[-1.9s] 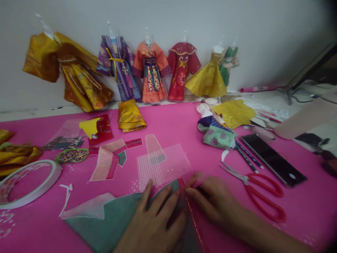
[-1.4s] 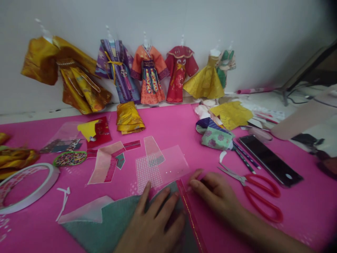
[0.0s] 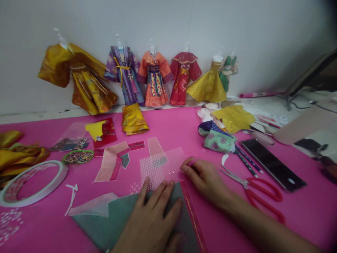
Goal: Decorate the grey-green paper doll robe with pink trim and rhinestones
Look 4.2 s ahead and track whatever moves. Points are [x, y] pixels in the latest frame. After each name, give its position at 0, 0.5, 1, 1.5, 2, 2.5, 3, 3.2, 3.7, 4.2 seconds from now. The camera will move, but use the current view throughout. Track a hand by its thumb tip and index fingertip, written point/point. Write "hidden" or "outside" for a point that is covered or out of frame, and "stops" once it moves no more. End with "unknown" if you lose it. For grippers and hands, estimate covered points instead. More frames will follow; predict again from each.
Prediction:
pink rhinestone picker pen: [192, 162] [191, 162] [191, 163] [198, 165] [200, 180] [200, 182] stops
left hand: [173, 229]/[182, 202] [174, 231]/[182, 202] [172, 230]/[182, 202] [170, 231]/[181, 202] [173, 226]/[181, 200] [188, 237]/[188, 209] stops
right hand: [184, 167]/[183, 173] [183, 167]/[183, 173] [183, 168]/[183, 174] [188, 170]/[187, 176] [191, 186]/[191, 194] [191, 188]/[193, 197] stops

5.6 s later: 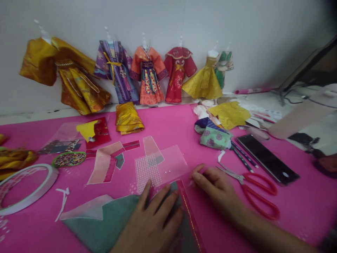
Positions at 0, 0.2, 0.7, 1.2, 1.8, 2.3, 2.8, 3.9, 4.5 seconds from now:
pink rhinestone picker pen: [202, 171] [205, 168] [203, 163] [180, 156] [177, 159] [177, 160] [178, 159] [196, 178] [194, 181]
left hand: [185, 233]/[184, 207] [177, 229]/[183, 208] [180, 232]/[185, 208] [181, 231]/[184, 209] [183, 232]/[184, 209] [184, 235]/[184, 212] [183, 235]/[184, 211] [180, 231]/[184, 209] [184, 236]/[185, 210]
right hand: [193, 173]/[194, 184] [196, 169]/[195, 181] [193, 166]/[193, 177] [172, 160]/[172, 167] [170, 164]/[169, 170] [170, 165]/[169, 170] [170, 164]/[169, 170] [187, 183]/[187, 191] [186, 188]/[188, 195]

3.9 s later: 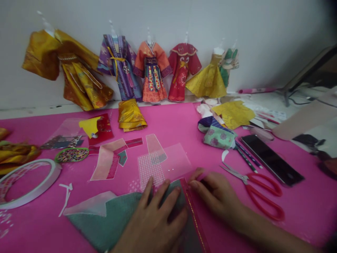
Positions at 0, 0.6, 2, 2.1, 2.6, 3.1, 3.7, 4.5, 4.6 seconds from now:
pink rhinestone picker pen: [201, 176] [198, 179] [198, 180] [198, 180] [199, 179] [221, 180] [212, 183] [212, 183] [208, 183]
left hand: [184, 229]/[187, 208] [187, 234]/[188, 208] [171, 224]/[187, 207] [169, 224]/[188, 207] [170, 224]/[188, 208] [170, 224]/[187, 208] [170, 230]/[184, 201] [171, 235]/[184, 202] [172, 236]/[185, 202]
right hand: [192, 182]/[191, 190] [190, 187]/[192, 193] [189, 186]/[191, 194] [189, 187]/[191, 194] [191, 184]/[192, 192] [205, 165]/[201, 167] [200, 171]/[195, 168] [199, 175]/[195, 170] [198, 176]/[193, 171]

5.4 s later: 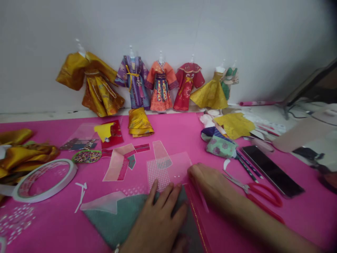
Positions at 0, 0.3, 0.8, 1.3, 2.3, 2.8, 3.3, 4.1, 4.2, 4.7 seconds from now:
pink rhinestone picker pen: [201, 193] [203, 182] [204, 181] [202, 180] [196, 191] [213, 186] [225, 176] [225, 181] [222, 183] [221, 192]
left hand: [179, 239]/[189, 205] [178, 239]/[189, 206] [180, 238]/[189, 205] [180, 238]/[189, 206] [180, 239]/[189, 207] [180, 237]/[190, 205] [181, 238]/[190, 207] [179, 197]/[181, 202] [178, 196]/[178, 204] [178, 195]/[171, 213]
right hand: [196, 177]/[194, 184] [195, 174]/[196, 178] [195, 174]/[196, 178] [195, 172]/[195, 179] [186, 181]/[180, 185] [200, 176]/[193, 177] [200, 173]/[205, 169] [205, 190]/[213, 181] [203, 193]/[211, 185] [202, 199]/[209, 196]

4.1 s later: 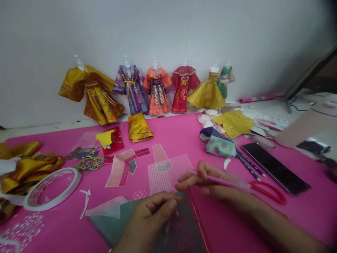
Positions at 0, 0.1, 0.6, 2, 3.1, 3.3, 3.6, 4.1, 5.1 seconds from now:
pink rhinestone picker pen: [221, 181] [218, 184] [217, 192] [217, 201] [234, 217] [212, 245] outside outside outside
left hand: [177, 199]/[180, 204] [176, 199]/[178, 207] [176, 198]/[171, 216] [183, 213]/[179, 229] [163, 193]/[169, 213] [152, 186]/[161, 202] [151, 184]/[160, 197] [152, 184]/[160, 196] [161, 194]/[166, 196]
right hand: [202, 192]/[209, 182] [200, 195]/[207, 186] [199, 201]/[206, 198] [203, 210]/[203, 216] [216, 213]/[205, 218] unknown

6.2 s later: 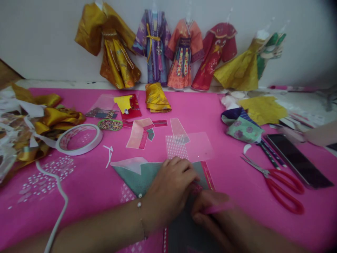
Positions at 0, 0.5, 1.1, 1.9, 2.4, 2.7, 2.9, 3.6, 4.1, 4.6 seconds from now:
pink rhinestone picker pen: [213, 209] [217, 200] [221, 190] [225, 159] [224, 160] stops
left hand: [193, 183]/[199, 186] [194, 183]/[198, 187] [194, 183]/[198, 186] [207, 199]/[207, 183] stops

